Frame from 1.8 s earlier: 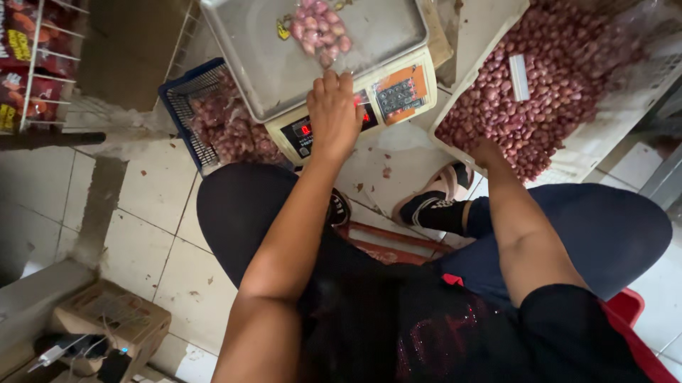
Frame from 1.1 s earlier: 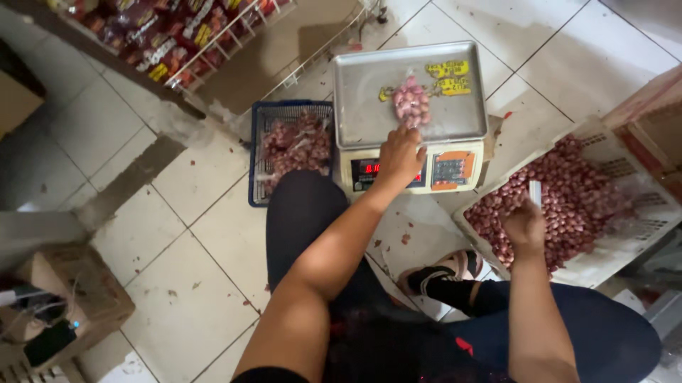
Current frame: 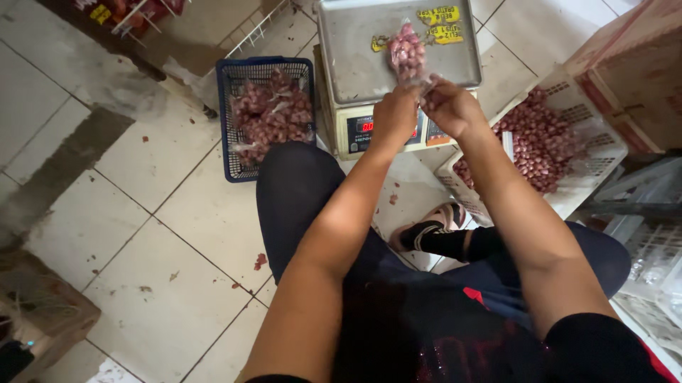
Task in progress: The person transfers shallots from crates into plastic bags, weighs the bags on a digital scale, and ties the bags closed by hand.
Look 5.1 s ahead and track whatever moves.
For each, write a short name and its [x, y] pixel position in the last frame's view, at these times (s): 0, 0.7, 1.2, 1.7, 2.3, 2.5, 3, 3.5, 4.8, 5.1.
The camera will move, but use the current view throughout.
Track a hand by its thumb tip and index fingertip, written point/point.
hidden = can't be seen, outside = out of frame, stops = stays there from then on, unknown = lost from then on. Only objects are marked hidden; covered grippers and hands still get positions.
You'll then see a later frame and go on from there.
clear plastic bag of shallots: [407, 55] [407, 66] [406, 68] [407, 63] [409, 70] [411, 72] [420, 78] [457, 242] [570, 307] [515, 279]
handful of shallots: [429, 98] [440, 105] [452, 128] [440, 98] hidden hidden hidden hidden hidden hidden
left hand: [413, 98]/[418, 91] [421, 99]/[413, 96] [420, 108]/[411, 102] [418, 100]/[415, 97] [418, 89]/[407, 74] [415, 86]/[406, 72] [424, 114]/[402, 68] [468, 226]/[467, 224] [539, 291]/[547, 287] [502, 259]/[522, 256]
right hand: [429, 80]/[424, 71] [447, 94]/[441, 78] [461, 130]/[453, 108] [445, 90]/[443, 88] [462, 129]/[469, 109] [439, 136]/[465, 100] [442, 85]/[440, 83] [520, 180]/[512, 185] [498, 286]/[492, 285] [499, 243]/[499, 239]

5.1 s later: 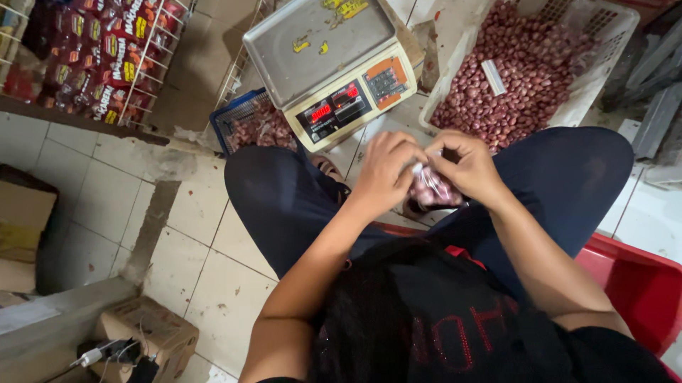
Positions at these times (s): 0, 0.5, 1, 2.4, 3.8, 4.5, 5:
clear plastic bag of shallots: [434, 186] [407, 158] [414, 167] [420, 150] hidden hidden hidden
left hand: [409, 170]/[420, 161] [393, 138]/[391, 135] [406, 151]/[406, 143] [384, 137]/[382, 127] [307, 142]/[307, 139] [327, 134]/[319, 117] [388, 146]/[389, 135]
right hand: [431, 158]/[430, 155] [400, 157]/[402, 144] [416, 150]/[417, 145] [397, 130]/[402, 127] [337, 148]/[337, 151] [372, 93]/[365, 83] [508, 54]/[519, 36]

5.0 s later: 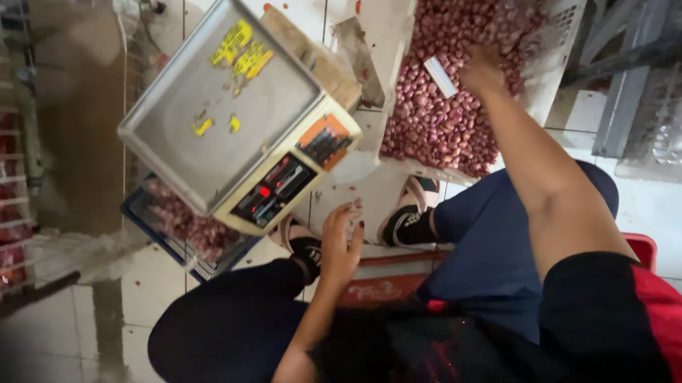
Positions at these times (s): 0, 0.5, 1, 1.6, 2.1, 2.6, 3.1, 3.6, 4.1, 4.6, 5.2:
clear plastic bag of shallots: [522, 37] [504, 39] [484, 84] [211, 129] [236, 113] stops
handful of shallots: hidden hidden hidden hidden hidden hidden hidden hidden hidden [418, 125] [300, 85]
left hand: [360, 228]/[357, 214] [358, 217]/[356, 207] [366, 214]/[366, 211] [360, 220]/[357, 216] [391, 234]/[386, 225] [373, 241]/[364, 229] [238, 157]/[231, 149] [221, 145]/[212, 142] [297, 152]/[277, 137] [286, 156]/[268, 146] [276, 154]/[260, 147]
right hand: [458, 62]/[466, 38] [505, 23]/[509, 12] [492, 53]/[492, 52] [258, 91]/[268, 87] [380, 165]/[375, 138] [407, 136]/[406, 116] [434, 146]/[436, 133] [413, 139]/[416, 127] [422, 150]/[426, 145] [410, 103]/[402, 102] [284, 63]/[277, 70]

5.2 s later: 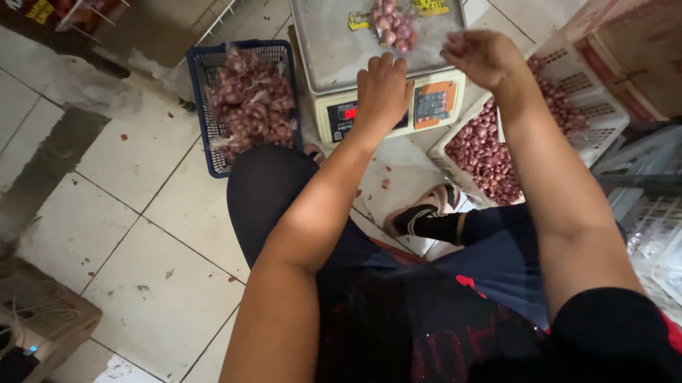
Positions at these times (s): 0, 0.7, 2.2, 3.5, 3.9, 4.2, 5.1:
clear plastic bag of shallots: [394, 26] [394, 26] [394, 26] [412, 35] [414, 35] [444, 103] [439, 236]
left hand: [409, 84]/[402, 71] [400, 77]/[391, 63] [411, 96]/[407, 62] [421, 71]/[407, 34] [410, 44]/[411, 36] [453, 102]/[438, 48] [437, 205]/[446, 190]
right hand: [460, 24]/[449, 26] [477, 55]/[485, 35] [461, 150]/[461, 137] [460, 70]/[485, 26] [454, 37]/[451, 37] [459, 65]/[463, 64] [460, 205]/[473, 162]

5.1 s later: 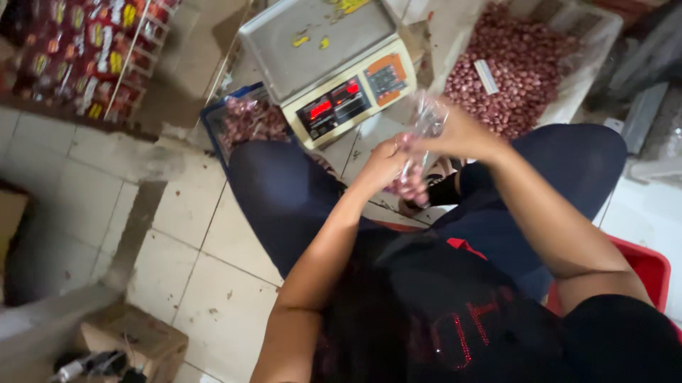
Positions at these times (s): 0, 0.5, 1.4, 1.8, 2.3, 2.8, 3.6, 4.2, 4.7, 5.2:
clear plastic bag of shallots: [411, 181] [389, 177] [328, 48] [327, 48] [327, 56] [326, 57] [327, 49] [327, 46] [328, 48] [320, 43]
handful of shallots: hidden hidden hidden hidden hidden hidden hidden hidden [385, 149] [355, 71]
left hand: [409, 157]/[417, 142] [410, 152]/[405, 159] [343, 91]/[323, 42] [342, 98]/[319, 66] [352, 113]/[329, 77] [334, 99]/[324, 98] [344, 96]/[329, 94] [348, 90]/[332, 91] [356, 98]/[337, 86] [340, 62]/[338, 48]
right hand: [415, 144]/[411, 102] [435, 120]/[430, 115] [464, 100]/[468, 88] [461, 106]/[464, 95] [466, 95]/[467, 93] [474, 123]/[478, 122] [466, 157]/[470, 153] [456, 115]/[460, 115] [389, 137]/[381, 138] [347, 46]/[337, 46]

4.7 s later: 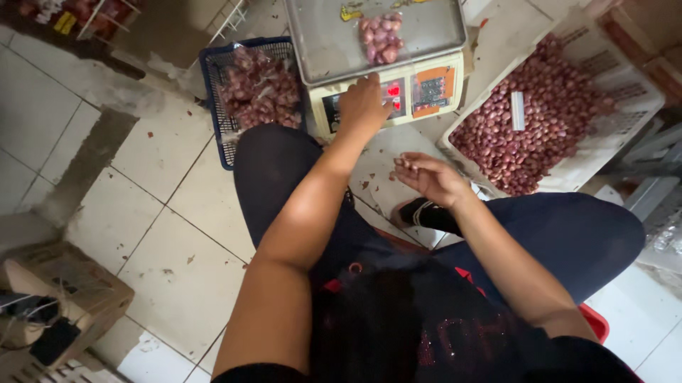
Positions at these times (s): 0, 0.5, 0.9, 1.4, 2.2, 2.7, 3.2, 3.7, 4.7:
clear plastic bag of shallots: [380, 39] [379, 35] [379, 35] [381, 42] [382, 40] [438, 166] [428, 212] [413, 231] [450, 177]
handful of shallots: [406, 170] [404, 79] [404, 61] hidden hidden hidden hidden hidden hidden
left hand: [391, 104]/[374, 83] [392, 64]/[394, 47] [391, 52]/[382, 48] [399, 87]/[377, 50] [389, 85]/[384, 87] [430, 161]/[427, 160] [444, 215]/[444, 201] [420, 206]/[418, 216] [434, 191]/[443, 183]
right hand: [415, 160]/[406, 156] [406, 49]/[393, 43] [414, 38]/[400, 38] [470, 133]/[467, 121] [433, 163]/[437, 143] [414, 164]/[420, 144] [437, 179]/[438, 180] [469, 209]/[468, 191] [435, 214]/[436, 224]

